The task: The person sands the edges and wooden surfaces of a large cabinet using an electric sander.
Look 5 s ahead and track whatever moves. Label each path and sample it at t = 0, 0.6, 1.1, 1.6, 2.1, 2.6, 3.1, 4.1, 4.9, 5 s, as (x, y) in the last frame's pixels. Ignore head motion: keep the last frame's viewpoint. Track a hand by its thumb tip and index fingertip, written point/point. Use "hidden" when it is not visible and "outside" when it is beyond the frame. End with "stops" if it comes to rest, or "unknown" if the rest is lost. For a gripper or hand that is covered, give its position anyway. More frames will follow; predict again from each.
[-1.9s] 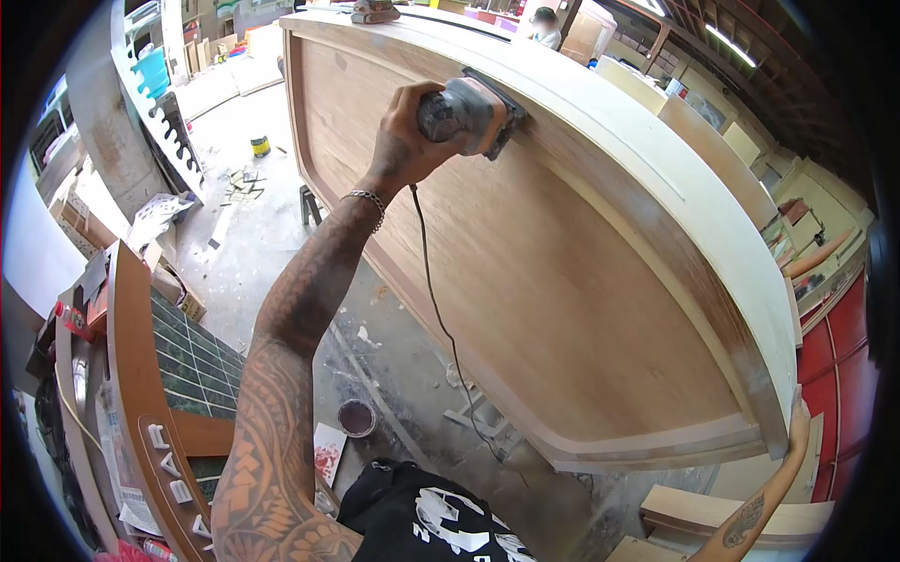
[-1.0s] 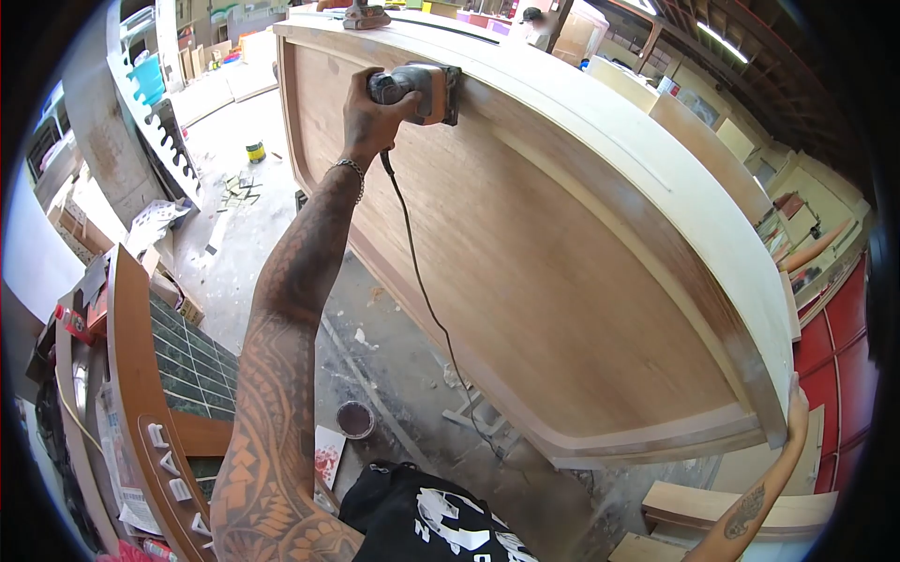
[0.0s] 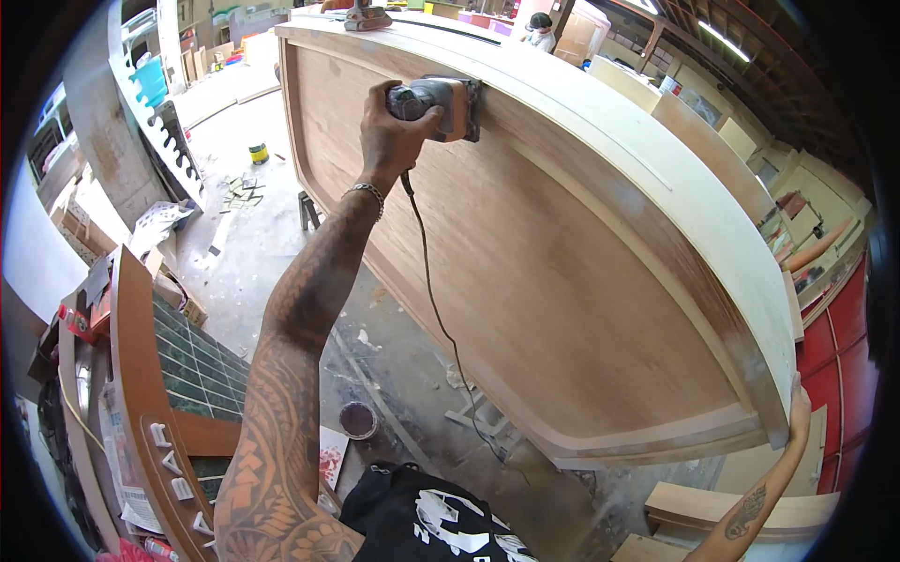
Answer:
gray and orange electric sander: (437, 108) (465, 120) (414, 87) (467, 112) (448, 118) (453, 116) (434, 107) (591, 186) (698, 403) (651, 403)
left hand: (437, 111)/(395, 84) (463, 145)/(438, 99) (418, 90)/(381, 70) (473, 127)/(434, 82) (450, 133)/(416, 93) (448, 136)/(426, 91) (429, 124)/(404, 84) (590, 199)/(557, 144) (700, 415)/(681, 386) (656, 413)/(622, 390)
right hand: (799, 373)/(791, 379) (799, 375)/(791, 380) (799, 375)/(791, 379) (798, 373)/(790, 378) (798, 374)/(792, 378) (799, 375)/(793, 380) (798, 376)/(791, 380) (798, 375)/(793, 376) (815, 377)/(805, 371) (811, 382)/(806, 369)

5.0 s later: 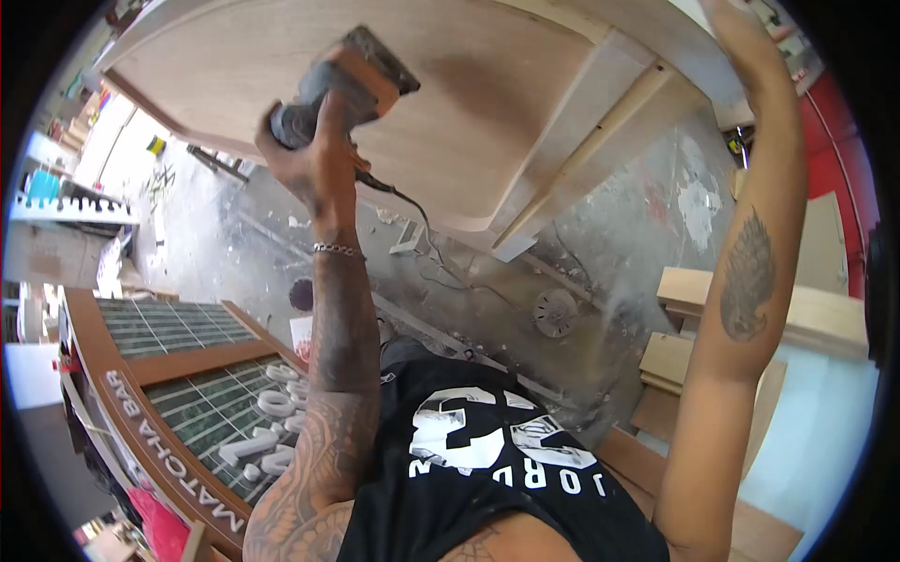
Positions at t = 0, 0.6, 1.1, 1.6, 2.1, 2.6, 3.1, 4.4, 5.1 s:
gray and orange electric sander: (345, 90) (400, 275) (467, 270) (443, 210) (451, 182) (485, 137) (482, 124) (470, 86) (499, 117)
left hand: (335, 94)/(279, 101) (391, 275)/(380, 288) (456, 275)/(434, 276) (436, 224)/(404, 198) (432, 200)/(430, 145) (455, 151)/(468, 98) (465, 141)/(472, 84) (439, 112)/(465, 65) (439, 134)/(482, 90)
right hand: outside outside outside outside outside outside outside (486, 228)/(520, 221) (425, 109)/(481, 126)

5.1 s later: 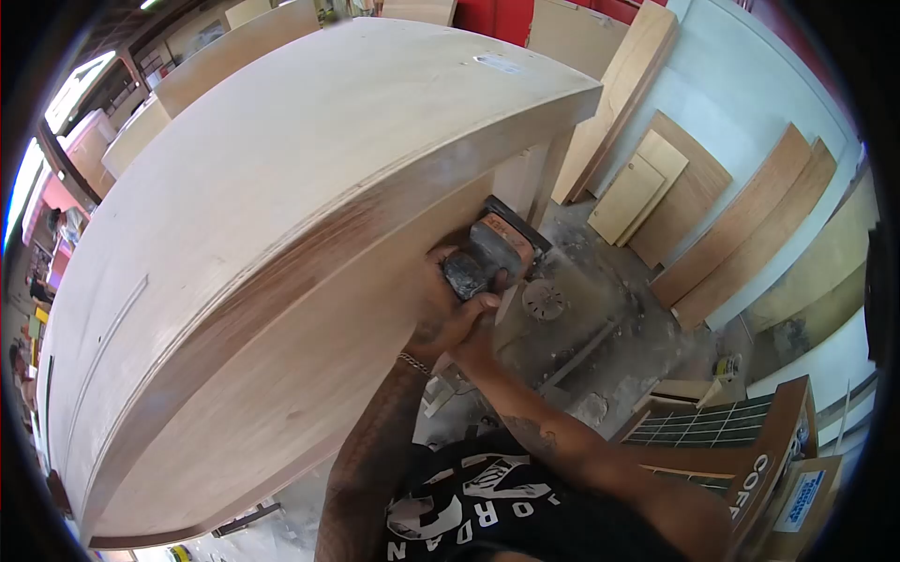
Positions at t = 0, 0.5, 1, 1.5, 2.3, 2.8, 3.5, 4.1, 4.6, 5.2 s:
gray and orange electric sander: (494, 251) (472, 256) (496, 234) (496, 235) (497, 225) (492, 238) (487, 267) (495, 224) (493, 242) (487, 267)
left hand: (498, 300)/(458, 250) (483, 310)/(447, 244) (480, 284)/(439, 220) (484, 287)/(460, 221) (491, 274)/(458, 199) (475, 290)/(455, 221) (475, 315)/(454, 260) (490, 278)/(468, 203) (477, 294)/(457, 222) (478, 313)/(458, 250)
right hand: (437, 302)/(481, 270) (454, 289)/(499, 255) (452, 291)/(501, 264) (476, 282)/(513, 241) (456, 260)/(516, 224) (454, 272)/(507, 245) (461, 294)/(500, 269) (454, 254)/(514, 218) (467, 276)/(506, 242) (453, 292)/(500, 268)

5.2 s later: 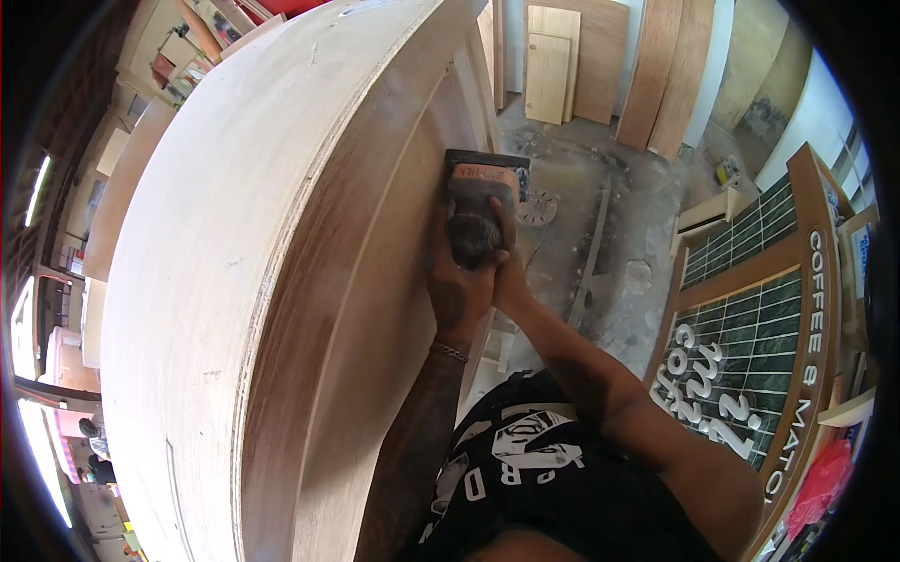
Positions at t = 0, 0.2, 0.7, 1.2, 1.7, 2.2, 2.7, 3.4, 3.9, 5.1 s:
gray and orange electric sander: (481, 205) (484, 214) (481, 191) (468, 151) (479, 193) (489, 223) (477, 182) (474, 181) (483, 219) (486, 250)
left hand: (502, 255)/(442, 207) (501, 265)/(450, 219) (500, 250)/(440, 200) (489, 218)/(432, 157) (502, 252)/(442, 197) (501, 267)/(452, 226) (494, 238)/(424, 185) (496, 241)/(434, 206) (498, 267)/(450, 243) (502, 270)/(496, 254)
right hand: (463, 251)/(494, 198) (466, 260)/(496, 210) (494, 230)/(489, 190) (456, 203)/(484, 140) (468, 244)/(496, 189) (467, 266)/(497, 220) (475, 231)/(490, 175) (461, 234)/(487, 174) (467, 261)/(491, 217) (503, 282)/(493, 268)

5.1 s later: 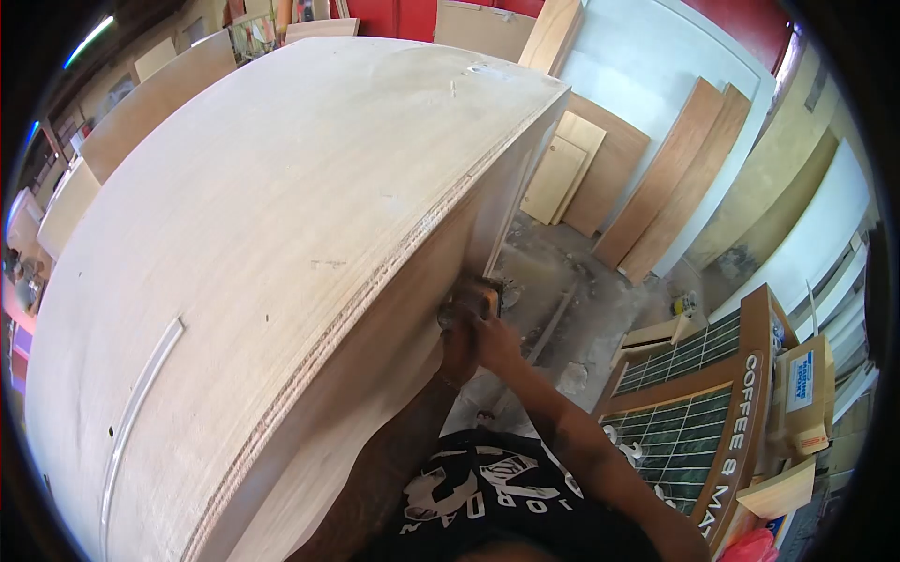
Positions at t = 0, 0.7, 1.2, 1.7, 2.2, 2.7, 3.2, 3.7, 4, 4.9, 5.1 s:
gray and orange electric sander: (471, 301) (480, 283) (493, 268) (510, 229) (509, 230) (501, 245) (492, 266) (483, 280) (501, 249) (497, 245) (487, 260)
left hand: (478, 322)/(476, 308) (456, 294)/(456, 286) (465, 284)/(469, 277) (483, 247)/(487, 233) (486, 247)/(488, 234) (481, 262)/(489, 260) (474, 280)/(471, 269) (473, 292)/(468, 281) (484, 270)/(495, 275) (491, 266)/(496, 256) (481, 280)/(480, 269)
right hand: (478, 331)/(472, 318) (471, 325)/(483, 309) (475, 324)/(492, 314) (496, 286)/(511, 262) (497, 285)/(508, 265) (492, 299)/(503, 280) (480, 316)/(493, 295) (476, 322)/(487, 304) (491, 304)/(504, 282) (493, 301)/(506, 278) (487, 313)/(497, 296)

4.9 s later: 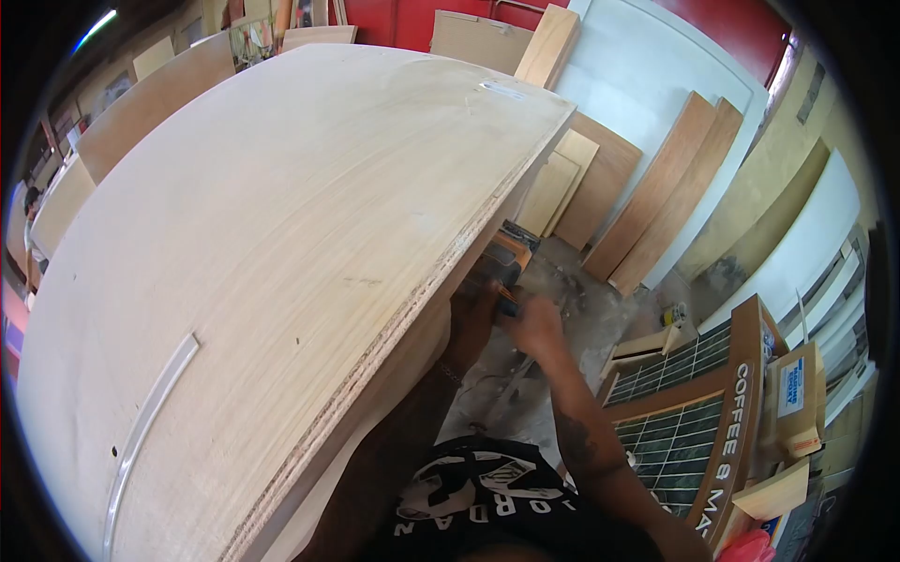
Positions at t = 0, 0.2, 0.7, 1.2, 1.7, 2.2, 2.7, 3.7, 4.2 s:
gray and orange electric sander: (501, 261) (490, 276) (483, 283) (498, 254) (502, 256) (511, 252) (515, 244) (526, 226) (508, 259)
left hand: (497, 282)/(500, 273) (485, 296)/(483, 284) (484, 312)/(488, 311) (493, 281)/(490, 268) (500, 280)/(496, 268) (512, 275)/(502, 257) (520, 268)/(515, 257) (524, 240)/(517, 235) (509, 278)/(508, 271)
right hand: (496, 316)/(508, 294) (489, 328)/(498, 311) (478, 337)/(491, 322) (493, 316)/(508, 294) (497, 318)/(509, 294) (506, 313)/(514, 289) (507, 307)/(518, 292) (523, 289)/(533, 275) (506, 319)/(517, 309)

